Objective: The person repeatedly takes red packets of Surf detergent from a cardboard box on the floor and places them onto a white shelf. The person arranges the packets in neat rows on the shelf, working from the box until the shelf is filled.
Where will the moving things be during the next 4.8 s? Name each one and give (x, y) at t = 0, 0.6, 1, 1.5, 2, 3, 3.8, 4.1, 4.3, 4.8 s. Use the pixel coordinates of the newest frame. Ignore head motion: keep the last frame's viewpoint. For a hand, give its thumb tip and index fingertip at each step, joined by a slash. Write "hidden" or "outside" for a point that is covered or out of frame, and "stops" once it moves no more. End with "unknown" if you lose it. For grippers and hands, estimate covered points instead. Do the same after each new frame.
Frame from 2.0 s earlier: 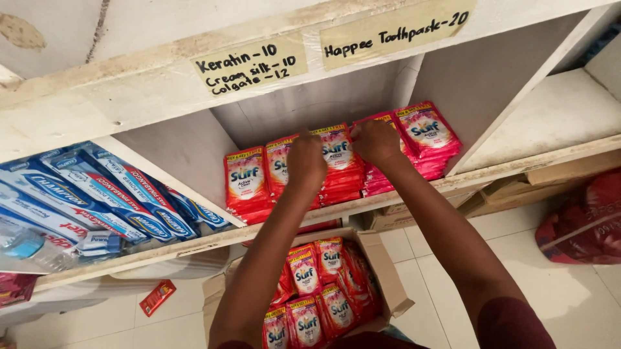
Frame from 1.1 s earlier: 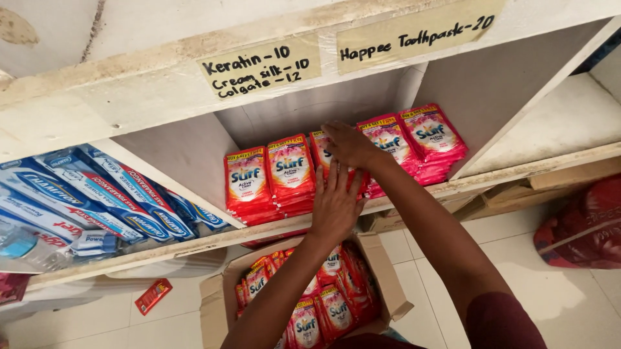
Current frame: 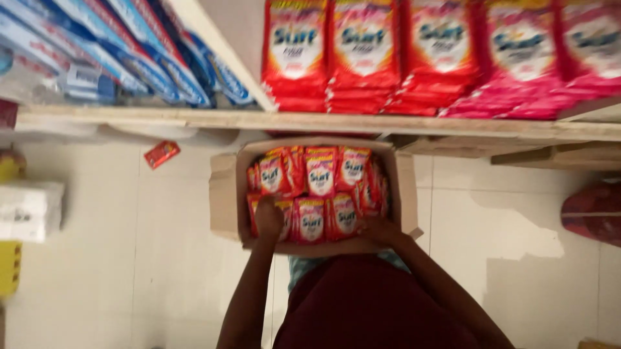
red Surf detergent packet: (272, 174) (272, 174) (281, 170) (288, 164) (339, 178) (357, 184) (373, 181) (371, 188) (365, 189) (358, 196)
left hand: (280, 204)/(279, 195) (277, 196)/(270, 186) (289, 174)/(254, 166) (300, 169)/(300, 160) (333, 197)/(332, 178) (327, 167)/(340, 163) (362, 201)/(362, 190) (358, 205)/(356, 196) (354, 211)/(354, 202) (345, 209)/(347, 200)
right hand: (361, 229)/(358, 222) (387, 265)/(380, 257) (369, 219)/(364, 211) (352, 211)/(347, 206) (347, 182)/(343, 172) (363, 198)/(362, 195) (378, 176)/(376, 161) (364, 184)/(367, 164) (375, 174)/(369, 167) (374, 167)/(366, 160)

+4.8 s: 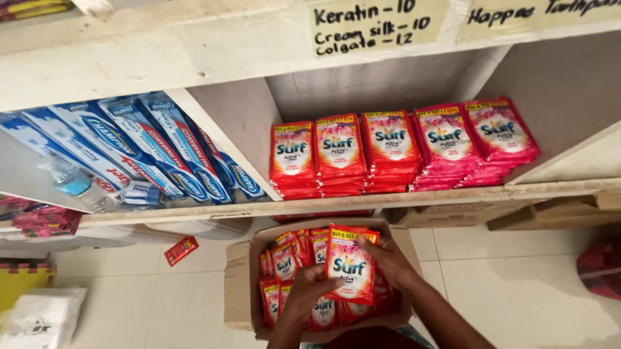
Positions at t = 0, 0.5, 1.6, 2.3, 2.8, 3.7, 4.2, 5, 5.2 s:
red Surf detergent packet: (350, 266) (312, 180) (291, 145) (288, 142) (287, 147) stops
red Surf detergent packet: (283, 263) hidden hidden hidden hidden (284, 257) (292, 263) (334, 256) (339, 255)
left hand: (341, 280)/(343, 271) (301, 216)/(299, 204) (276, 177)/(278, 175) (300, 152)/(290, 127) (314, 161)/(296, 137) (299, 262)/(274, 251) (295, 267)/(281, 263) (326, 260)/(325, 249) (336, 272)/(334, 253)
right hand: (362, 239)/(357, 235) (321, 145)/(322, 139) (299, 115)/(300, 114) (309, 119)/(301, 117) (312, 128)/(302, 112) (367, 299)/(366, 297) (366, 301)/(363, 298) (342, 256)/(340, 253) (344, 256)/(340, 248)

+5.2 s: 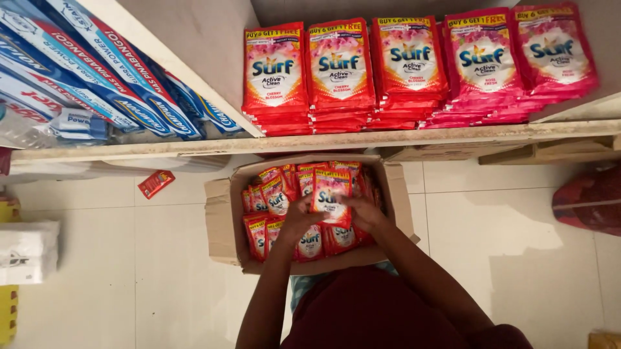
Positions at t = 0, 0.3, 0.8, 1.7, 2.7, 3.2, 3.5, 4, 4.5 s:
red Surf detergent packet: (332, 198) (332, 207) (332, 199) (335, 206) (325, 37) (327, 45) (325, 48) stops
left hand: (327, 214)/(325, 193) (329, 224)/(325, 198) (332, 217)/(329, 210) (324, 190)/(325, 186) (317, 49)/(294, 3) (310, 51)/(303, 14) (303, 55)/(308, 41) (369, 89)/(359, 54) (373, 97)/(366, 68)
right hand: (337, 197)/(332, 188) (335, 201)/(333, 188) (335, 219)/(335, 194) (343, 205)/(338, 203) (354, 30)/(354, 12) (361, 39)/(360, 8) (359, 37)/(355, 19) (353, 25)/(351, 11) (343, 39)/(331, 22)

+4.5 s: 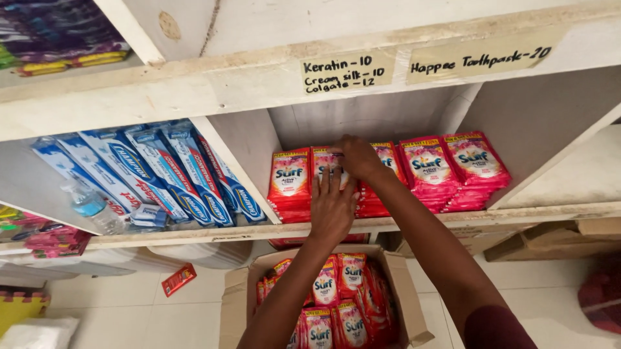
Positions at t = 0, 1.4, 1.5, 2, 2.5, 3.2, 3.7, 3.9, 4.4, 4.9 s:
pink Surf detergent packet: (325, 284) (321, 292) (320, 290) (319, 279) (326, 275) (338, 281) (345, 287) (341, 293) (346, 300) (403, 247)
left hand: (358, 193)/(352, 176) (312, 303)/(313, 305) (311, 295)/(312, 295) (321, 287)/(306, 282) (334, 279)/(329, 271) (332, 282)/(329, 273) (344, 309)/(331, 277) (340, 314)/(329, 283) (330, 291)/(329, 296) (392, 253)/(369, 213)
right hand: (339, 161)/(331, 151) (375, 343)/(369, 332) (375, 342)/(371, 336) (371, 336)/(369, 333) (362, 311)/(361, 305) (351, 296)/(348, 282) (359, 290)/(351, 290) (351, 301)/(350, 299) (354, 294)/(348, 289) (424, 248)/(416, 236)

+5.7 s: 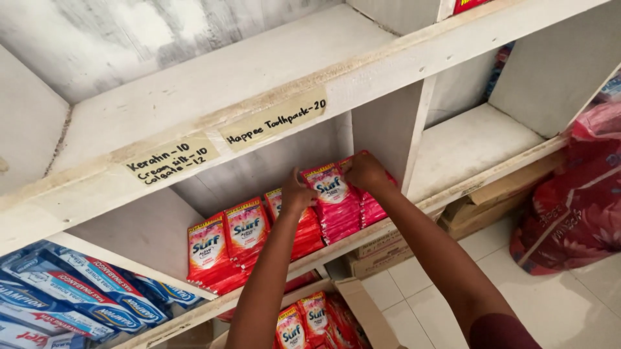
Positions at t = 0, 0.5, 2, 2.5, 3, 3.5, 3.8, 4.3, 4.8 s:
pink Surf detergent packet: (329, 186) (329, 187) (313, 196) stops
pink Surf detergent packet: outside outside outside outside outside outside outside (295, 333) (295, 333)
left hand: (318, 194)/(297, 167) (315, 189)/(313, 182) outside/(266, 346) outside outside outside outside/(293, 340) (301, 344)/(298, 328) outside/(291, 339)
right hand: (346, 176)/(345, 174) (345, 179)/(346, 176) (304, 342)/(304, 336) outside outside outside outside/(305, 348) (310, 332)/(309, 322) outside/(317, 341)

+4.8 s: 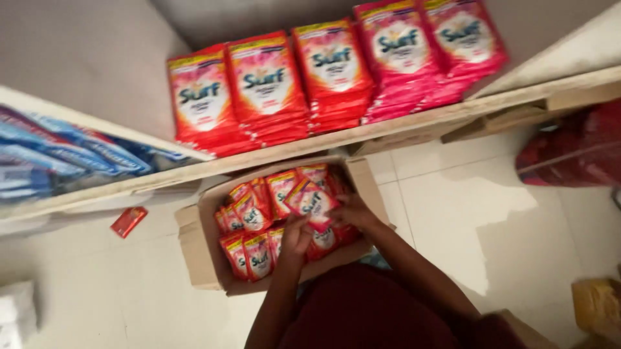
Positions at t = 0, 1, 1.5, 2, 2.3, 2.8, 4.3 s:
pink Surf detergent packet: (313, 205) (334, 203) (424, 60) (443, 16) (442, 18) (444, 16) (533, 3)
left hand: (307, 215)/(301, 204) (322, 211)/(314, 189) (403, 65)/(395, 30) (421, 12)/outside (425, 13)/outside (425, 5)/outside outside
right hand: (328, 219)/(328, 210) (343, 193)/(341, 190) (453, 41)/(454, 35) outside outside (460, 13)/(461, 7) (449, 155)/(448, 131)

